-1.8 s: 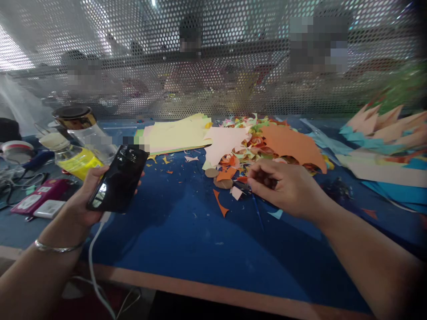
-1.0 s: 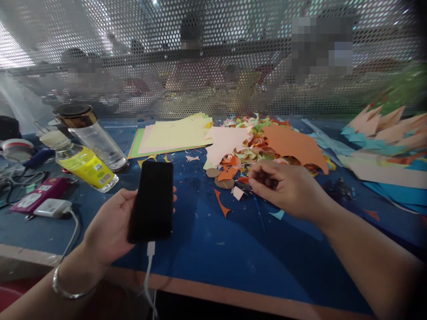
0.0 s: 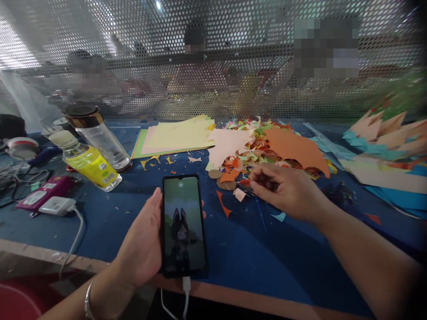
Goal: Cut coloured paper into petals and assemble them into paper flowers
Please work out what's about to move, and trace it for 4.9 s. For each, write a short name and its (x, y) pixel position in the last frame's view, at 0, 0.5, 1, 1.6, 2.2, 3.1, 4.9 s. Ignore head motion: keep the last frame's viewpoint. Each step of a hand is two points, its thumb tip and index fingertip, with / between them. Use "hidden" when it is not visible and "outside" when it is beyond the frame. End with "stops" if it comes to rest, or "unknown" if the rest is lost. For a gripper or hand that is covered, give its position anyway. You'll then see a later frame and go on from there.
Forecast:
black smartphone: (183, 226) (197, 241) (196, 230) (193, 224) (191, 229) (194, 228) (127, 195)
white charging cable: (185, 308) (175, 296) (195, 300) (195, 301) (194, 303) (197, 299) (94, 261)
left hand: (167, 190)/(194, 195) (182, 205)/(207, 212) (192, 216)/(196, 206) (202, 222)/(195, 204) (197, 210)/(192, 205) (203, 236)/(199, 208) (114, 185)/(122, 182)

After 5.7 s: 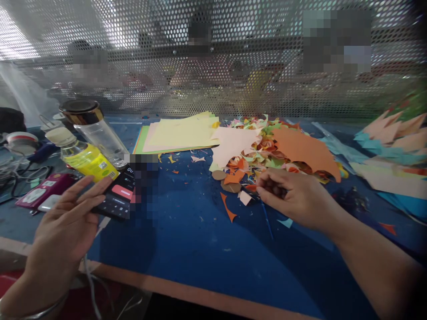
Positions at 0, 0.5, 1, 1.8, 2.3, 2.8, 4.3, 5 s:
white charging cable: (87, 271) (77, 241) stops
left hand: (105, 191)/(95, 179) (101, 183)/(87, 166) (167, 236)/(184, 228) (250, 202)/(249, 188) (240, 191)/(245, 191) (252, 178)/(241, 171) (252, 176)/(248, 180) (252, 175)/(248, 177)
right hand: (257, 189)/(264, 195) (256, 190)/(262, 195) (255, 191)/(262, 197) (264, 186)/(268, 190) (263, 185)/(268, 185) (264, 182)/(272, 186) (260, 185)/(261, 182) (261, 182)/(263, 175)

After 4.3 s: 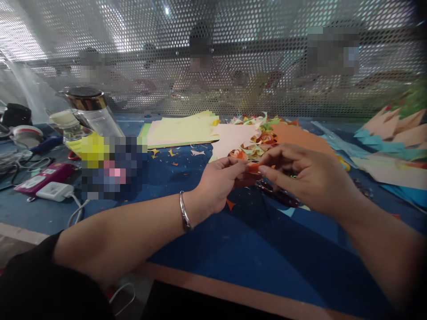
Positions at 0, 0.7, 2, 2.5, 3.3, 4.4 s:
small orange paper petal piece: (252, 168) (254, 163) (254, 165) (255, 168) (251, 170) (243, 161)
left hand: (251, 164)/(246, 167) (251, 163)/(246, 164) (252, 165)/(248, 166) (253, 165)/(250, 167) (252, 171)/(241, 165) (246, 160)/(241, 160)
right hand: (259, 170)/(260, 169) (259, 167)/(262, 164) (255, 172)/(258, 171) (254, 171)/(262, 175) (253, 173)/(260, 176) (266, 171)/(272, 178)

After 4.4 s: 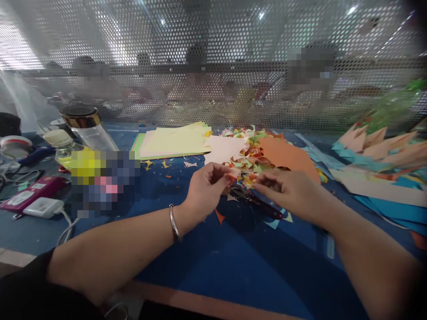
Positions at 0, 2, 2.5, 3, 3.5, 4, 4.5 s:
small orange paper petal piece: (232, 176) (238, 183) (246, 188) (251, 193) stops
dark blue glue gun: hidden hidden (333, 244) (320, 244) (320, 249) stops
left hand: (235, 175)/(230, 175) (237, 185)/(232, 184) (243, 192)/(238, 190) (244, 196)/(242, 196) (244, 197)/(240, 198) (243, 196)/(238, 195) (247, 194)/(237, 192)

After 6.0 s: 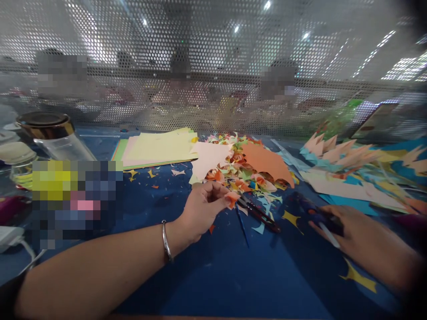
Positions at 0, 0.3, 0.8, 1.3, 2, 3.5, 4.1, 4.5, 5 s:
dark blue glue gun: (322, 218) (306, 215) (337, 238) stops
left hand: (241, 199)/(229, 197) (241, 200)/(228, 199) (241, 201)/(231, 199) (238, 206)/(235, 196) (237, 202)/(232, 201) (238, 194)/(231, 196) (236, 192)/(226, 188) (241, 194)/(229, 190) (245, 202)/(233, 188)
right hand: (313, 222)/(314, 215) (312, 221)/(309, 212) (236, 201)/(241, 210) (236, 199)/(238, 209) (238, 204)/(233, 207) (237, 204)/(241, 213) (235, 204)/(236, 207) (237, 203)/(236, 204) (239, 201)/(239, 204)

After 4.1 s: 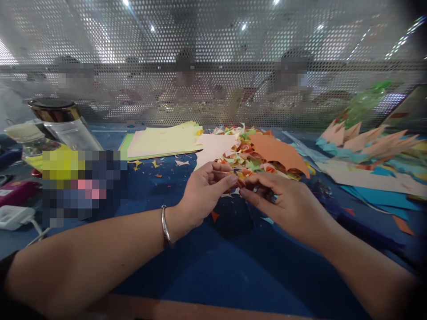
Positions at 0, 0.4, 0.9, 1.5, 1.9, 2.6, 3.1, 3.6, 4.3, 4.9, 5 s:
left hand: (241, 176)/(231, 174) (246, 177)/(234, 176) (251, 185)/(238, 174) (250, 183)/(239, 173) (250, 186)/(237, 172) (248, 181)/(238, 181) (245, 175)/(237, 180) (240, 171)/(236, 177) (242, 173)/(237, 177) (253, 185)/(245, 180) (252, 184)/(244, 180)
right hand: (241, 190)/(242, 194) (242, 188)/(242, 191) (245, 186)/(245, 191) (245, 186)/(244, 192) (245, 187)/(244, 189) (243, 189)/(242, 192) (246, 186)/(242, 187) (255, 181)/(251, 181) (253, 182)/(247, 183) (249, 185)/(247, 187) (251, 187)/(247, 189)

